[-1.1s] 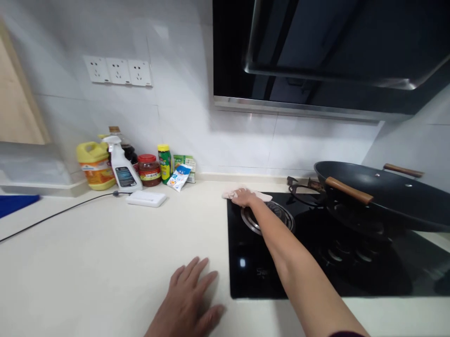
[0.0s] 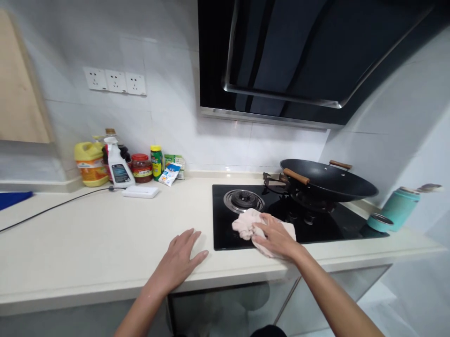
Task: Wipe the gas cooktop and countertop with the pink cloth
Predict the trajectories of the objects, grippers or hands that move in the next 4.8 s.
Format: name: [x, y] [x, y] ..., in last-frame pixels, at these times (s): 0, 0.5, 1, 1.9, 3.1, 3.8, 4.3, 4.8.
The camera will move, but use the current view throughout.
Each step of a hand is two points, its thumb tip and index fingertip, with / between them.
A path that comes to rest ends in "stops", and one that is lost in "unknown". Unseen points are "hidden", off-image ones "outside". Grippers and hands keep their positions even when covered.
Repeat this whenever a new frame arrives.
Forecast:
pink cloth: [262, 231] [221, 234] [203, 251] [203, 192] [201, 244] [156, 217] [60, 248] [107, 267]
left hand: [204, 252]/[199, 234] [205, 255]/[200, 225] [217, 260]/[209, 231] [215, 191]/[209, 186] [218, 248]/[213, 230] [171, 215]/[166, 209] [97, 231]/[84, 229] [138, 255]/[128, 246]
right hand: [253, 238]/[250, 226] [197, 240]/[202, 232] [238, 237]/[231, 231] unknown

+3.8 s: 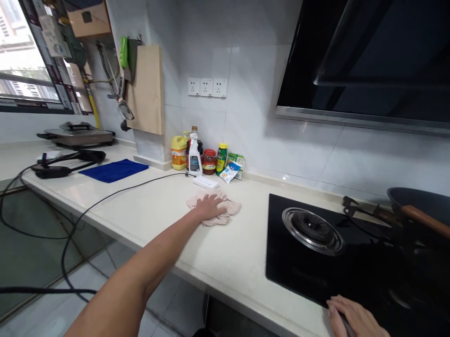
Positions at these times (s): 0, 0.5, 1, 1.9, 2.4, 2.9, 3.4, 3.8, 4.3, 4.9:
pink cloth: [214, 207] [155, 207] [176, 237] [330, 322] [322, 314] [305, 286] outside outside outside outside
left hand: [226, 209]/[222, 202] [175, 204]/[168, 199] [197, 238]/[191, 225] outside/[372, 332] [291, 286]/[297, 264] [255, 259]/[252, 246] [255, 264]/[252, 252] stops

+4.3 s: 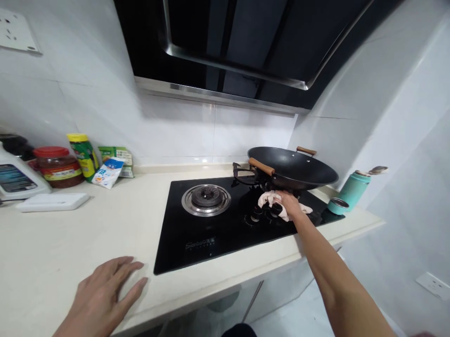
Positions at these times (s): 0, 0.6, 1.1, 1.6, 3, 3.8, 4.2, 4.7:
pink cloth: [283, 205] [283, 244] [270, 231] [235, 236] [182, 190] [187, 254] [195, 215] [218, 242]
left hand: [141, 281]/[141, 267] [141, 282]/[143, 268] [141, 283]/[143, 268] [141, 284]/[143, 270] [140, 291]/[143, 276] [135, 285]/[139, 271] stops
right hand: [275, 199]/[274, 195] [274, 233]/[277, 228] [267, 223]/[269, 219] [231, 225]/[230, 221] [174, 189]/[173, 184] [186, 251]/[177, 241] [200, 201]/[199, 199] [226, 226]/[228, 206]

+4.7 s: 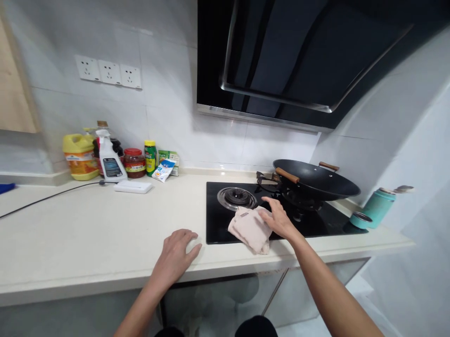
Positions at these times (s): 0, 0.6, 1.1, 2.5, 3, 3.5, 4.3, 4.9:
pink cloth: [251, 228] [208, 236] [245, 249] [220, 258] [293, 254] [307, 249] [236, 264] [253, 261]
left hand: [198, 244]/[198, 239] [193, 234]/[190, 223] [196, 236]/[194, 232] [197, 236]/[195, 233] [200, 238]/[197, 235] [201, 239]/[199, 233] [239, 296]/[245, 252] [261, 273]/[272, 261]
right hand: [259, 216]/[259, 202] [191, 250]/[193, 235] [235, 256]/[236, 249] [210, 284]/[208, 252] [298, 272]/[291, 245] [313, 266]/[305, 243] [278, 226]/[274, 221] [265, 234]/[260, 229]

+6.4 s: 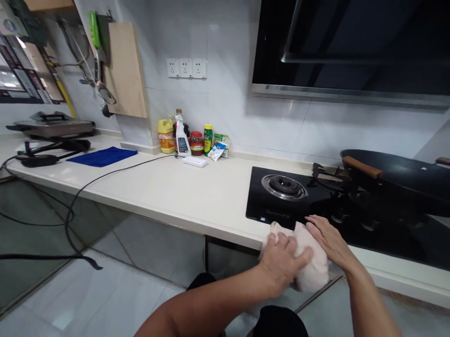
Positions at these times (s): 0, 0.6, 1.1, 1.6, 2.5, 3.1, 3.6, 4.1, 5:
pink cloth: [297, 254] [206, 224] [156, 207] [163, 210] [229, 203] [188, 188] [242, 198] [290, 216] [299, 235]
left hand: [297, 269]/[307, 248] [199, 236]/[205, 218] [143, 213]/[158, 196] [170, 210]/[169, 199] [245, 203]/[242, 197] [207, 187]/[198, 178] [254, 192]/[252, 188] [310, 217]/[310, 213] [321, 250]/[326, 235]
right hand: [310, 227]/[304, 220] [311, 229]/[305, 222] [309, 229]/[303, 221] [306, 231]/[303, 221] [304, 229]/[303, 220] [303, 230]/[303, 219] [306, 226]/[303, 219] [337, 219]/[327, 211] [364, 225]/[351, 219]

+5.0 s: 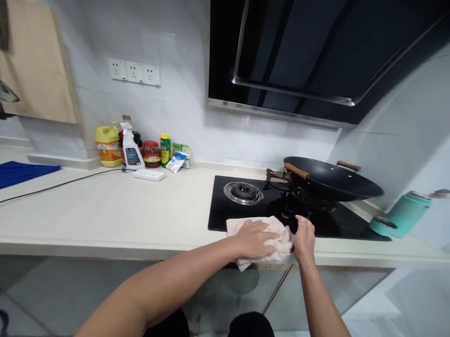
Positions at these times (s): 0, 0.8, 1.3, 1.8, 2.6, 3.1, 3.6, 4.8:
pink cloth: [259, 240] [209, 190] [232, 178] [261, 183] [258, 205] [217, 203] [236, 219] [207, 231]
left hand: [276, 250]/[279, 234] [221, 185]/[217, 182] [239, 178]/[236, 175] [272, 189]/[269, 185] [273, 211]/[269, 203] [228, 206]/[225, 199] [256, 226]/[255, 217] [182, 214]/[182, 212]
right hand: [303, 219]/[295, 216] [275, 229]/[271, 232] unknown

